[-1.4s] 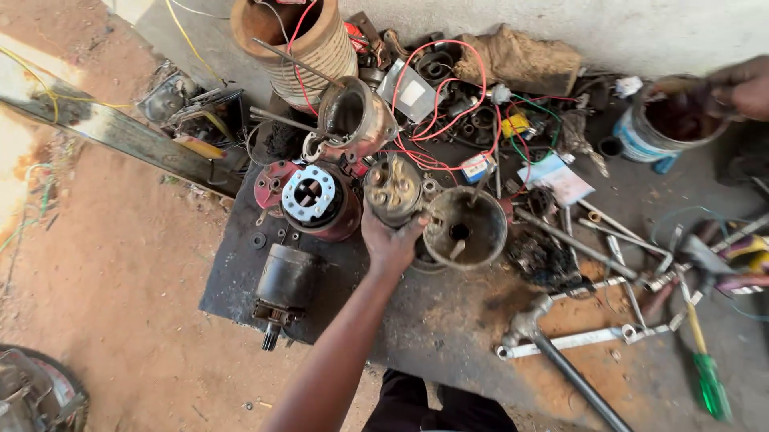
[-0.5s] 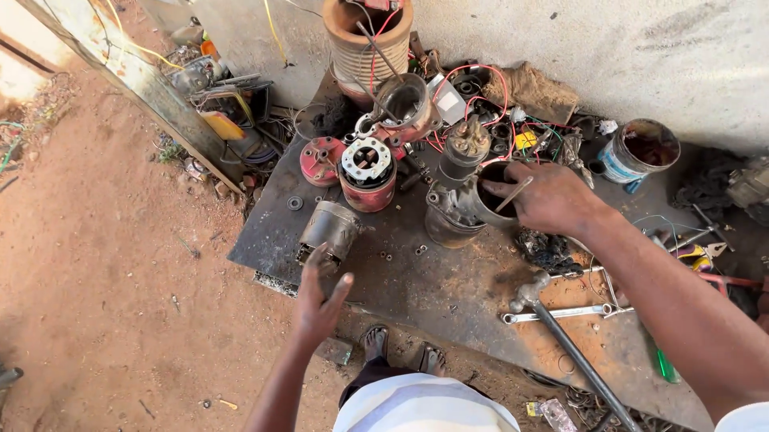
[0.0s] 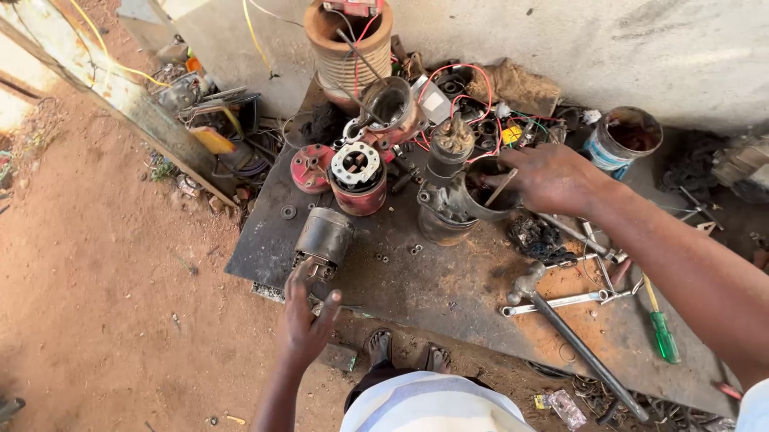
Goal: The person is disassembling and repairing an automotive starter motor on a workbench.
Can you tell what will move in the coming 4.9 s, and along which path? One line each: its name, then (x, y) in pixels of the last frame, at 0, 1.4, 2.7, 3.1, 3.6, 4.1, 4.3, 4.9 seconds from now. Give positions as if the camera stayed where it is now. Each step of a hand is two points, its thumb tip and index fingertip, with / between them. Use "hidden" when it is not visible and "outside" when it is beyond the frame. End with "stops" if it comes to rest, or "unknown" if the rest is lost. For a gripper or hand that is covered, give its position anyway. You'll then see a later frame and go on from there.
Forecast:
black greasy rag: (537, 238) (537, 238) (537, 238) (557, 236) (565, 255) (545, 254) (543, 251) (513, 223)
left hand: (337, 292)/(307, 259) (332, 316)/(303, 285) (311, 324)/(274, 293) (403, 280)/(390, 245) (613, 251)/(606, 230) (590, 216)/(555, 224) (584, 216)/(561, 227) (537, 201)/(529, 192)
right hand: (522, 194)/(476, 180) (490, 183)/(496, 173) (553, 190)/(563, 149) (569, 246)/(585, 244) (577, 253)/(565, 240) (549, 273)/(559, 266) (559, 264)/(570, 244) (575, 253)/(580, 232)

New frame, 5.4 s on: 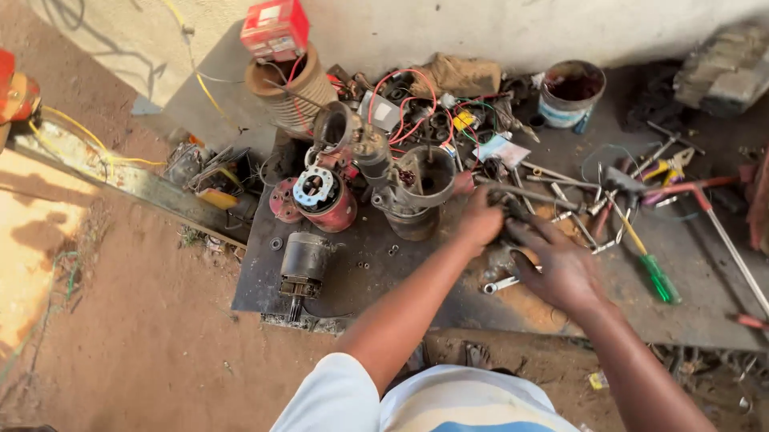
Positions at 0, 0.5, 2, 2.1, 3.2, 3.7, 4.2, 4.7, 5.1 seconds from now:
black greasy rag: (507, 218) (545, 238) hidden (482, 235) (570, 295) stops
green-handled screwdriver: (645, 257) (645, 257) (645, 257) (645, 257) (648, 266) (517, 217) (494, 205) (501, 233) (494, 229)
left hand: (509, 204)/(507, 194) (495, 250)/(502, 232) (409, 209)/(394, 117) (412, 207)/(396, 116) (428, 185)/(389, 125) (413, 118)/(421, 118) (415, 122)/(415, 130) (427, 164)/(436, 129) (425, 145)/(437, 133)
right hand: (516, 270)/(525, 253) (579, 196)/(569, 197) (443, 187)/(453, 183) (457, 185)/(466, 184) (657, 283)/(668, 273) (527, 229)/(533, 208) (498, 217)/(504, 199) (504, 257)/(510, 230) (510, 251)/(507, 222)

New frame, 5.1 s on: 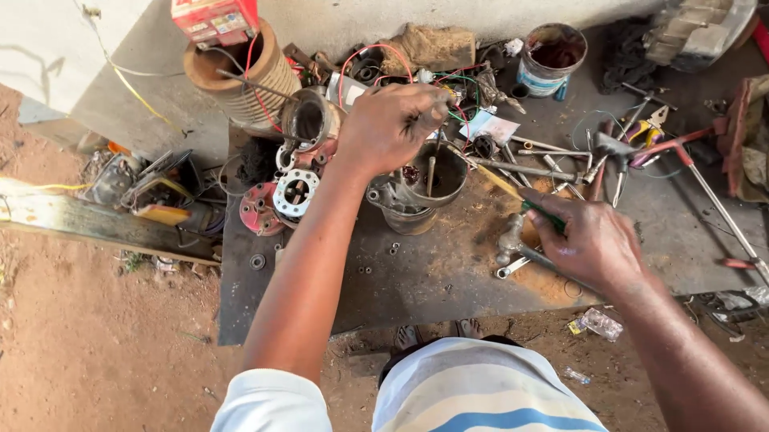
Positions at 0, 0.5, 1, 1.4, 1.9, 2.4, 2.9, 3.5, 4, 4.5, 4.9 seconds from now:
green-handled screwdriver: (526, 203) (503, 182) (503, 188) (505, 170) (514, 183) (503, 177) (502, 182) (508, 195) (484, 180) (462, 180) (481, 186)
left hand: (447, 115)/(447, 99) (456, 129)/(450, 107) (452, 121)/(446, 109) (451, 113)/(449, 100) (447, 117)/(446, 107) (446, 116)/(447, 108) (448, 114)/(447, 109) (448, 114)/(447, 107) (445, 105)/(440, 103) (438, 96)/(436, 98) (463, 130)/(439, 91)
right hand: (538, 223)/(529, 192) (543, 194)/(539, 182) (549, 200)/(543, 181) (546, 190)/(542, 174) (551, 203)/(546, 188) (546, 204)/(546, 189) (549, 214)/(541, 197) (540, 223)/(553, 201) (537, 212)/(530, 194) (518, 208)/(513, 188) (530, 214)/(514, 185)

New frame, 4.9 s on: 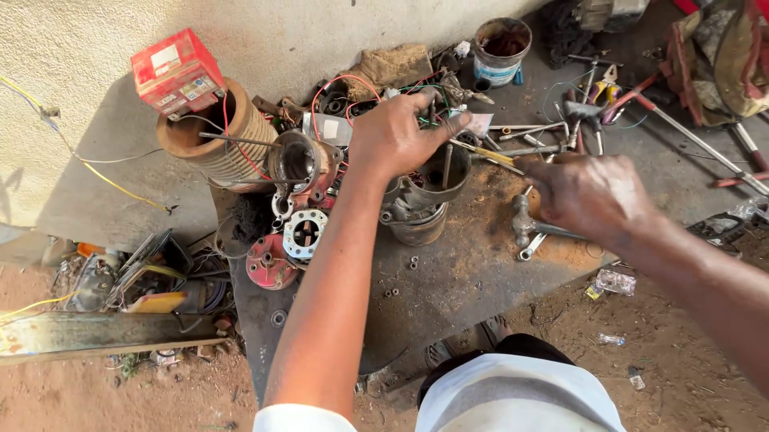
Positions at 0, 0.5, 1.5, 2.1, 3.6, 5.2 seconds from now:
green-handled screwdriver: (519, 167) (524, 162) (508, 168) (501, 167) (504, 159) (529, 109)
left hand: (468, 125)/(427, 97) (470, 168)/(433, 93) (473, 178)/(448, 96) (470, 178)/(444, 96) (452, 185)/(452, 107) (435, 115)/(409, 121)
right hand: (546, 187)/(520, 165) (548, 188)/(528, 157) (530, 184)/(512, 163) (546, 194)/(514, 166) (550, 184)/(515, 153) unknown

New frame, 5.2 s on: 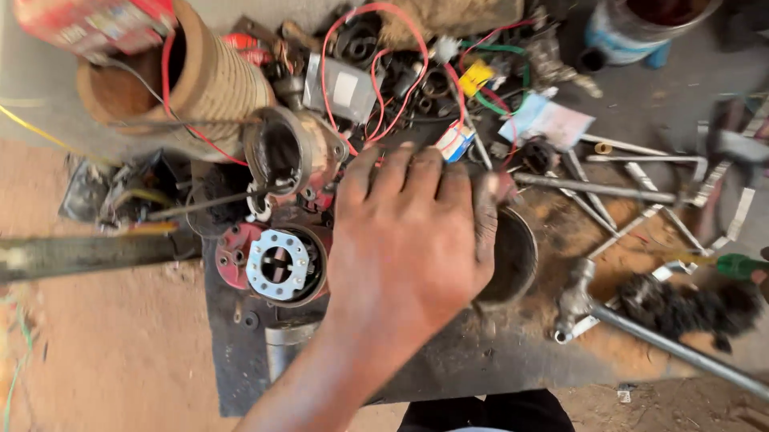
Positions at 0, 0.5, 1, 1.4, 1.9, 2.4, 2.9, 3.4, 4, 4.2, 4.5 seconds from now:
green-handled screwdriver: (719, 264) (685, 279) (654, 293) (648, 269) (599, 263) (577, 304) (575, 287) (578, 307) (589, 280) (538, 294) (514, 371)
left hand: (501, 186)/(452, 167) (548, 154)/(507, 107) (516, 358)/(535, 171) (490, 354)/(533, 180) (463, 333)/(541, 211) (436, 325)/(518, 215) (448, 312)/(508, 203) (438, 304)/(490, 211) (435, 302)/(497, 204) (438, 301)/(500, 195) (441, 320)/(472, 193)

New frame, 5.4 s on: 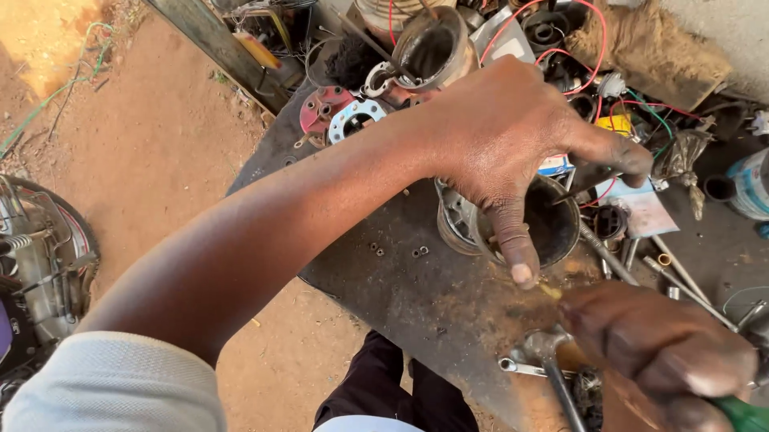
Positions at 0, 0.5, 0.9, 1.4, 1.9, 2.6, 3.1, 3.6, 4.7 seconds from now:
green-handled screwdriver: (625, 342) (505, 327) (501, 322) (530, 341) (587, 354) (550, 350) (505, 337) (540, 347) (479, 331)
left hand: (500, 286)/(643, 166) (552, 233)/(548, 174) (570, 223)/(580, 145) (568, 216)/(577, 141) (571, 220)/(602, 135) (564, 234)/(541, 116) (558, 242)/(502, 135) (558, 244)/(511, 131) (571, 227)/(515, 119)
right hand: (675, 400)/(656, 386) (491, 416)/(502, 383) (485, 407)/(505, 385) (543, 413)/(545, 386) (599, 400)/(590, 381) (554, 417)/(555, 389) (490, 378)/(499, 371) (551, 406)/(541, 385) (449, 367)/(455, 334)

